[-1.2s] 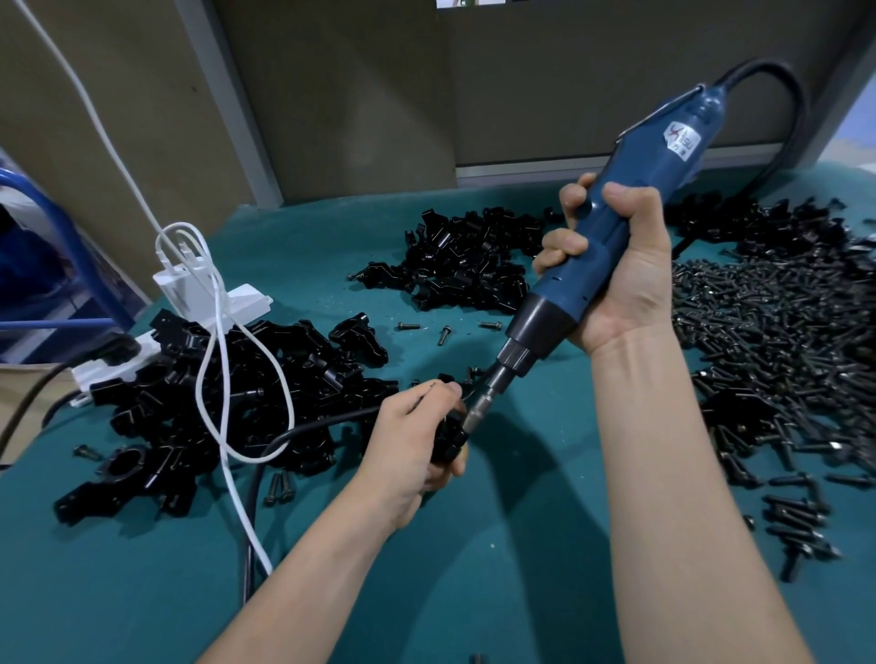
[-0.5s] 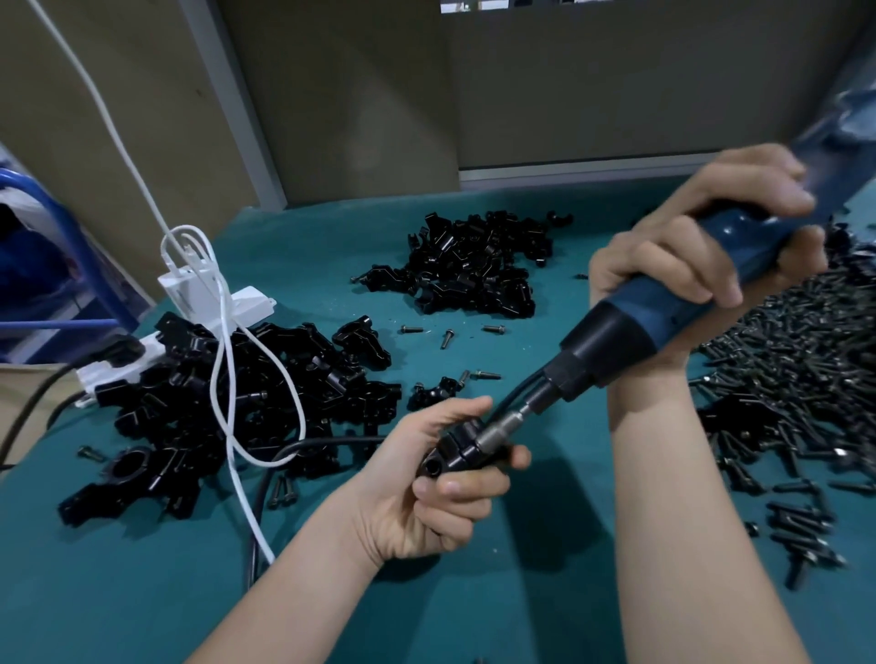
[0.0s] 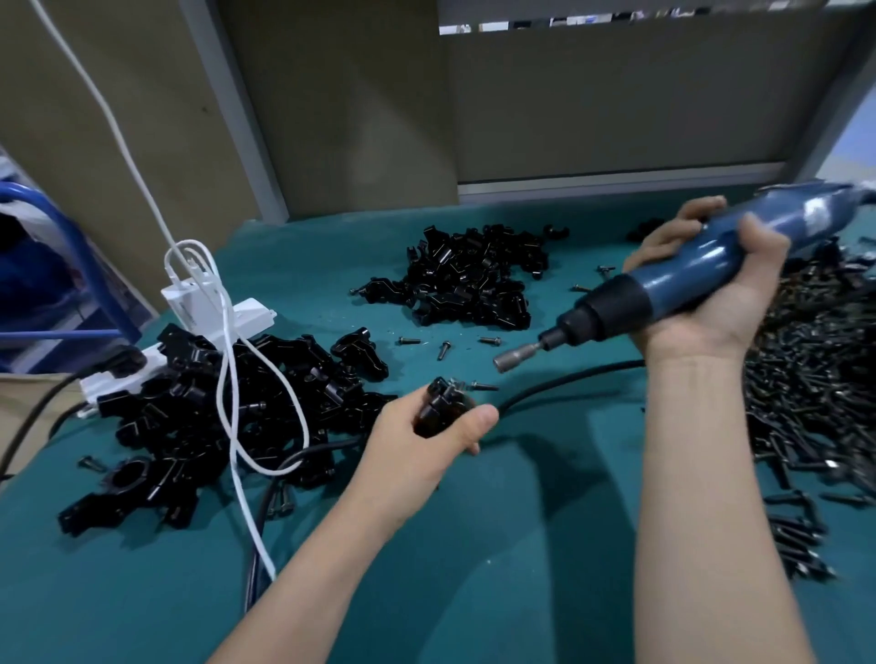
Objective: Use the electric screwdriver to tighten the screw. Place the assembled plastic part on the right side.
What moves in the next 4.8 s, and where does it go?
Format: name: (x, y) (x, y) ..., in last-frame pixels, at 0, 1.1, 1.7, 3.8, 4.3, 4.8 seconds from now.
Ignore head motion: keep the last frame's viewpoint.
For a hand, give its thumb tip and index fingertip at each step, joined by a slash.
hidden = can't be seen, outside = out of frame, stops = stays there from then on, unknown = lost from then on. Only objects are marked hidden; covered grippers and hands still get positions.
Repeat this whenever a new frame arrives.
blue electric screwdriver: (691, 270) (631, 269) (640, 293) hidden hidden (559, 352)
black plastic clamp part: (442, 408) (461, 446) (480, 447) hidden hidden hidden
left hand: (493, 413)/(476, 432) (510, 446)/(475, 461) (532, 446)/(473, 470) (707, 259)/(738, 238) (721, 228)/(726, 236) (556, 247)/(526, 230)
right hand: (736, 226)/(719, 209) (624, 219)/(620, 224) (658, 244)/(642, 239) unknown

